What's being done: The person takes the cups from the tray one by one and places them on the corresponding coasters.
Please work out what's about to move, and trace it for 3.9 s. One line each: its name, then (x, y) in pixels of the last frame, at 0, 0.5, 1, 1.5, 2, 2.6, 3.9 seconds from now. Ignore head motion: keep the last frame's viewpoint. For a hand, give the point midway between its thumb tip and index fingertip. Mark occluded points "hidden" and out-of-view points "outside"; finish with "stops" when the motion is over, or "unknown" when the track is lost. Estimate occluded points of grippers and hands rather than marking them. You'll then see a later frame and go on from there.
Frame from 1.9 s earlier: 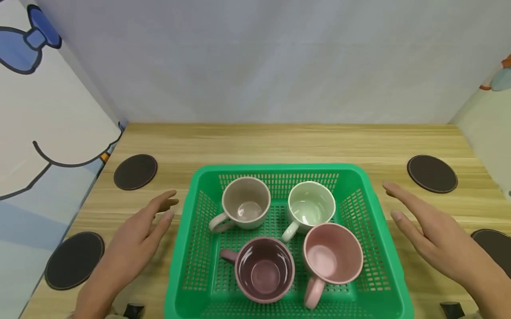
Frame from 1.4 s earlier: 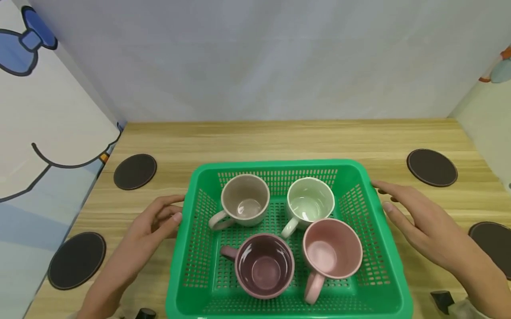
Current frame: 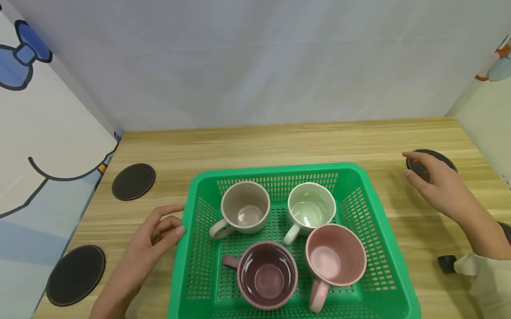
round black coaster: (431, 164) (430, 166) (430, 166) (430, 166) (430, 166) (427, 165) (409, 149)
left hand: (185, 212) (182, 210) (170, 207) (156, 197) (148, 183) (155, 184) (146, 175)
right hand: (391, 161) (408, 158) (411, 163) (412, 165) (411, 166) (409, 165) (391, 150)

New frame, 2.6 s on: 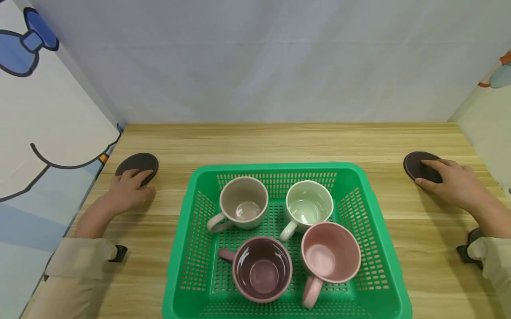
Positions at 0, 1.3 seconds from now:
round black coaster: (426, 168) (409, 152)
left hand: (155, 177) (147, 168)
right hand: (408, 168) (391, 152)

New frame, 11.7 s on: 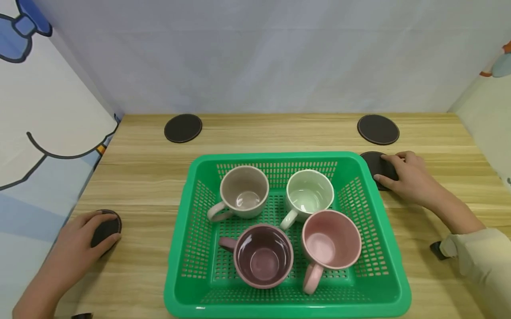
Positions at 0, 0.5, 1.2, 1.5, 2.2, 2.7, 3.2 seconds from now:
round black coaster: (378, 170) (370, 165) (361, 158) (357, 155) (347, 149) (344, 147) (342, 145)
round black coaster: (98, 232) (119, 217) (143, 201) (155, 192) (174, 175) (184, 166) (190, 157)
left hand: (126, 222) (143, 210) (162, 196) (173, 189) (190, 175) (198, 169) (202, 164)
right hand: (368, 165) (361, 161) (355, 158) (351, 156) (341, 152) (338, 149) (336, 147)

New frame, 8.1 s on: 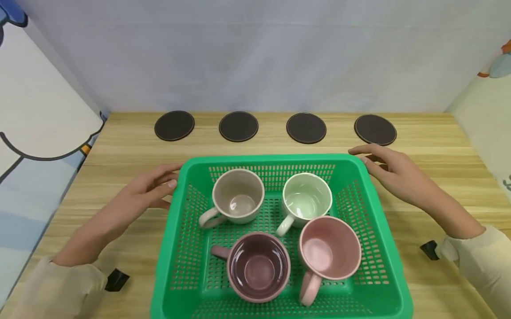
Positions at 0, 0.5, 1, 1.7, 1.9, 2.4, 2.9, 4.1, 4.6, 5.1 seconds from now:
left hand: (183, 172) (178, 194) (179, 201) (179, 201) (179, 201) (181, 203) (191, 208) (214, 217) (214, 214) (205, 205)
right hand: (345, 157) (352, 166) (358, 178) (349, 199) (337, 198) (336, 175) (335, 167) (337, 164) (336, 164) (344, 160)

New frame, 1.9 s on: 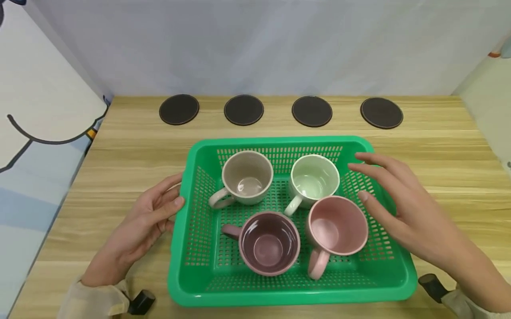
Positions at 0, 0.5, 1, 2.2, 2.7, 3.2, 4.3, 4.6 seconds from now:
beige mug: (247, 177) (247, 177) (247, 177) (247, 177) (253, 181) (248, 179) (182, 116) (170, 98)
left hand: (188, 185) (190, 187) (200, 191) (223, 200) (223, 198) (214, 188) (146, 132) (136, 112)
right hand: (345, 180) (343, 159) (342, 151) (344, 148) (343, 148) (351, 144) (355, 152) (355, 154)

